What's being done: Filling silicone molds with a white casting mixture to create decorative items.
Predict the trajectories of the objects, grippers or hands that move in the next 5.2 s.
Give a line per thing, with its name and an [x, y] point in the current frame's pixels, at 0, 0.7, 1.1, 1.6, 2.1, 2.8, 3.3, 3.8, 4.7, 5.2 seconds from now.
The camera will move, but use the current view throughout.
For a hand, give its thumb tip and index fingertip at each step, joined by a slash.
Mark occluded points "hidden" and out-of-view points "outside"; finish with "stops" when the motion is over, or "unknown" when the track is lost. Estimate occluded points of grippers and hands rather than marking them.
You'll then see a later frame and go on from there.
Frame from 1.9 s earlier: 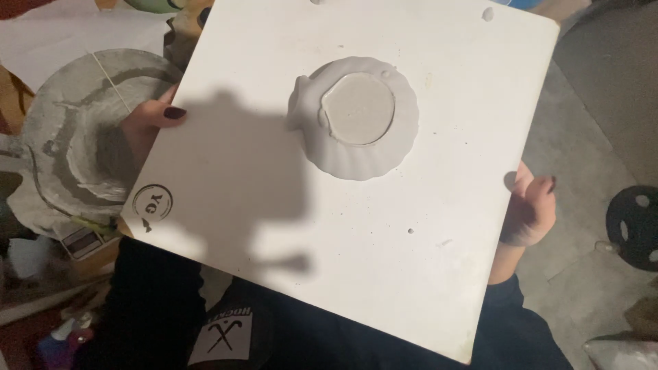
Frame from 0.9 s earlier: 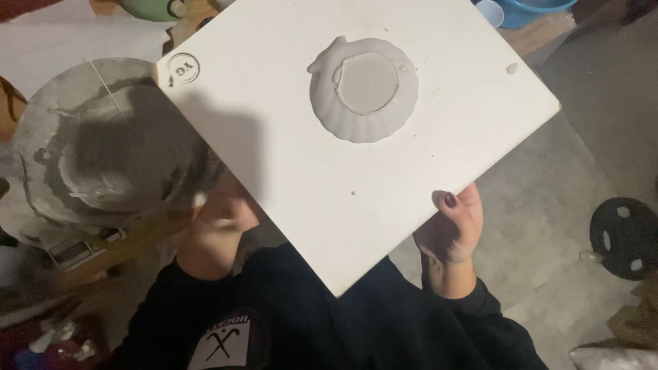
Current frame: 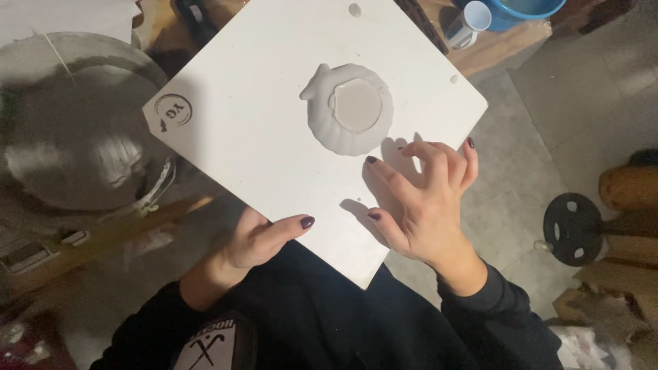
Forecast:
white square board with logo: [324, 108] [326, 110] [327, 109] [330, 109] [331, 109] [343, 117] [342, 124] [342, 125] [346, 142] [343, 143]
shell-shaped silicone mold: [350, 109] [350, 111] [352, 110] [354, 111] [356, 112] [358, 116] [359, 124] [362, 127] [358, 143] [358, 146]
left hand: [302, 222]/[308, 192] [301, 223]/[308, 196] [303, 222]/[311, 198] [304, 222]/[311, 194] [307, 222]/[318, 183] [303, 221]/[315, 187] [304, 223]/[316, 191] [298, 223]/[312, 189] [284, 237]/[300, 197] [287, 240]/[305, 202]
right hand: [365, 211]/[374, 162] [362, 217]/[373, 164] [362, 217]/[374, 159] [362, 217]/[375, 161] [359, 222]/[367, 166] [373, 213]/[385, 161] [376, 212]/[390, 165] [385, 218]/[399, 177] [400, 215]/[411, 173] [408, 207]/[421, 173]

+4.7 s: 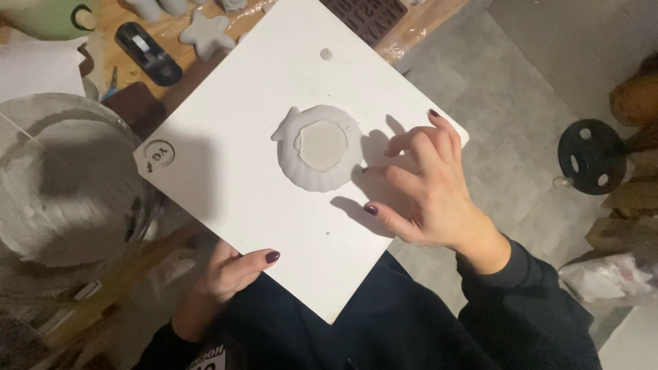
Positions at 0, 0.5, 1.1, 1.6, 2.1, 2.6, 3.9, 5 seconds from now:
white square board with logo: [306, 149] [302, 152] [297, 158] [303, 169] [295, 166] [292, 167] [289, 167] [228, 76]
shell-shaped silicone mold: [319, 147] [318, 151] [316, 154] [323, 164] [316, 162] [316, 162] [308, 164] [215, 46]
left hand: [267, 257]/[274, 214] [268, 260]/[279, 218] [269, 264]/[281, 227] [273, 267]/[288, 235] [271, 268]/[284, 234] [269, 269]/[283, 231] [267, 271]/[283, 235] [201, 176]/[211, 128]
right hand: [366, 213]/[368, 169] [373, 203]/[378, 166] [371, 204]/[379, 166] [345, 207]/[329, 150] [323, 207]/[309, 150] [348, 207]/[341, 152] [331, 256]/[304, 141] [405, 129]/[406, 110]

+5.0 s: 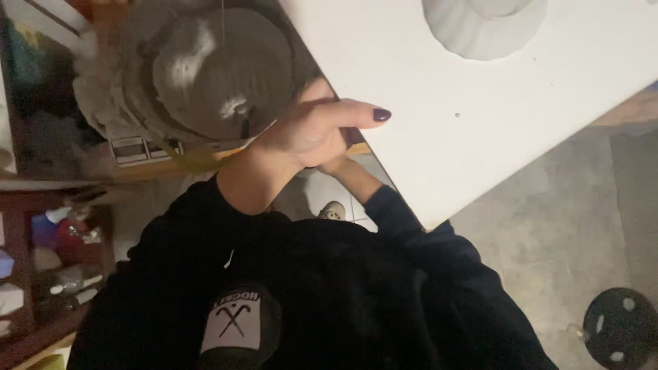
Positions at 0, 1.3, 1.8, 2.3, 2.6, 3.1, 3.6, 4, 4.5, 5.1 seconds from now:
white square board with logo: [483, 46] [375, 158] [353, 136] [334, 135] stops
shell-shaped silicone mold: [485, 12] [380, 157] [357, 141] [338, 136] [336, 134] [337, 135] [339, 134] [330, 131] stops
left hand: [374, 114]/[404, 78] [321, 175]/[335, 164] [311, 164]/[307, 134] [330, 162]/[320, 118] [328, 159]/[317, 117] [329, 161]/[316, 118] [326, 157]/[322, 115] [318, 152]/[308, 108] [322, 164]/[313, 115] [309, 142]/[298, 104]
right hand: [508, 187]/[519, 171] [436, 208]/[431, 197] [396, 190]/[392, 185] [386, 137]/[379, 135] [395, 131]/[383, 131] [390, 133]/[385, 133] [385, 137]/[386, 127] [377, 142]/[379, 127] [372, 140]/[372, 127] [377, 148]/[375, 131]

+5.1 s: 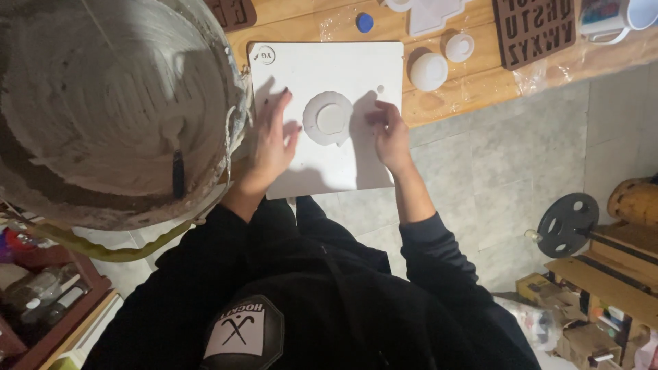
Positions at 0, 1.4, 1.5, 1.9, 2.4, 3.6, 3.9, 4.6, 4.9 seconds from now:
brown alphabet mold: [535, 25] [535, 25] [535, 25] [535, 25] [535, 25] [507, 15] [516, 23] [520, 34] [523, 25]
left hand: [303, 131]/[286, 92] [319, 148]/[289, 97] [319, 147]/[289, 96] [319, 144]/[291, 95] [430, 102]/[428, 61] [507, 24]/outside [517, 35]/[501, 8] [525, 93]/[522, 72] [449, 120]/[456, 112]
right hand: [379, 125]/[374, 105] [365, 105]/[361, 90] [365, 105]/[359, 90] [426, 112]/[424, 102] [596, 80]/[588, 83] [559, 60]/[550, 73] [569, 73]/[561, 83] [562, 91]/[557, 97] [489, 66]/[490, 54]

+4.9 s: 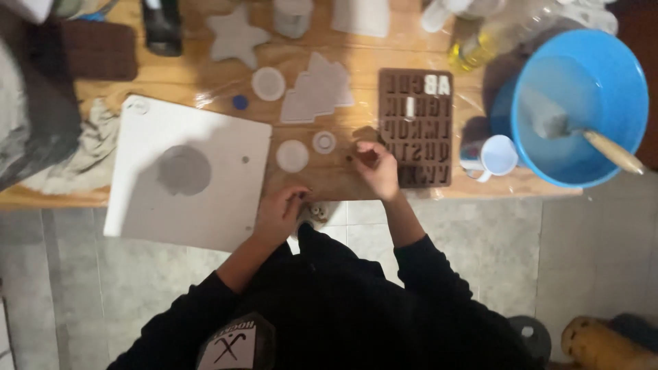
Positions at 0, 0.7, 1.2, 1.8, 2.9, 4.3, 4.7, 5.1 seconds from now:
shell-shaped silicone mold: [184, 170] [184, 170] [184, 170] [171, 168] [184, 177] [340, 77] stops
translucent Christmas tree mold: [318, 89] [318, 89] [320, 97] [324, 136] stops
small round white mold: [324, 142] [322, 174] [322, 181] stops
larger round white mold: [292, 155] [292, 157] [295, 172] [287, 186] stops
left hand: [297, 199]/[304, 192] [295, 174]/[285, 133] [298, 193]/[288, 155] [178, 205]/[142, 179] [173, 206]/[144, 186] [308, 146]/[297, 112] [212, 196]/[197, 179] [152, 249]/[138, 236]
right hand: [357, 156]/[360, 145] [318, 181]/[323, 151] [353, 113]/[359, 111] [305, 147]/[301, 140] [201, 156]/[201, 156] [410, 77]/[405, 66] [354, 158]/[347, 149] [302, 203]/[295, 196]

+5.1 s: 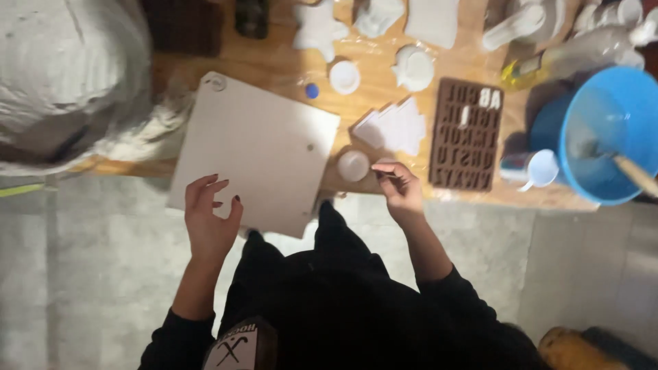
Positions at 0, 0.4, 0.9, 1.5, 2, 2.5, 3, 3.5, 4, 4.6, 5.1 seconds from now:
translucent Christmas tree mold: [393, 126] [393, 126] [393, 126] [393, 126] [394, 122] [275, 144] [261, 139] [248, 149] stops
small round white mold: [385, 165] [385, 165] [385, 165] [385, 165] [385, 165] [385, 165] [385, 165] [390, 173] [393, 163] [319, 123] [266, 60]
left hand: [236, 199]/[226, 183] [191, 203]/[196, 196] [206, 180]/[210, 180] [195, 187]/[204, 175] [194, 198]/[199, 185] [189, 208]/[192, 197] [194, 207]/[198, 198] [198, 202]/[200, 192] [197, 205]/[199, 193] [190, 212]/[191, 200] [179, 245]/[174, 234]
right hand: [379, 178]/[373, 171] [287, 248]/[283, 237] [351, 213]/[353, 205] [420, 163]/[420, 158] [428, 137]/[431, 140] [323, 142]/[322, 131] [301, 133]/[299, 120] [396, 182]/[405, 167] [387, 174]/[402, 161] [316, 139]/[321, 115] [262, 73]/[269, 54]

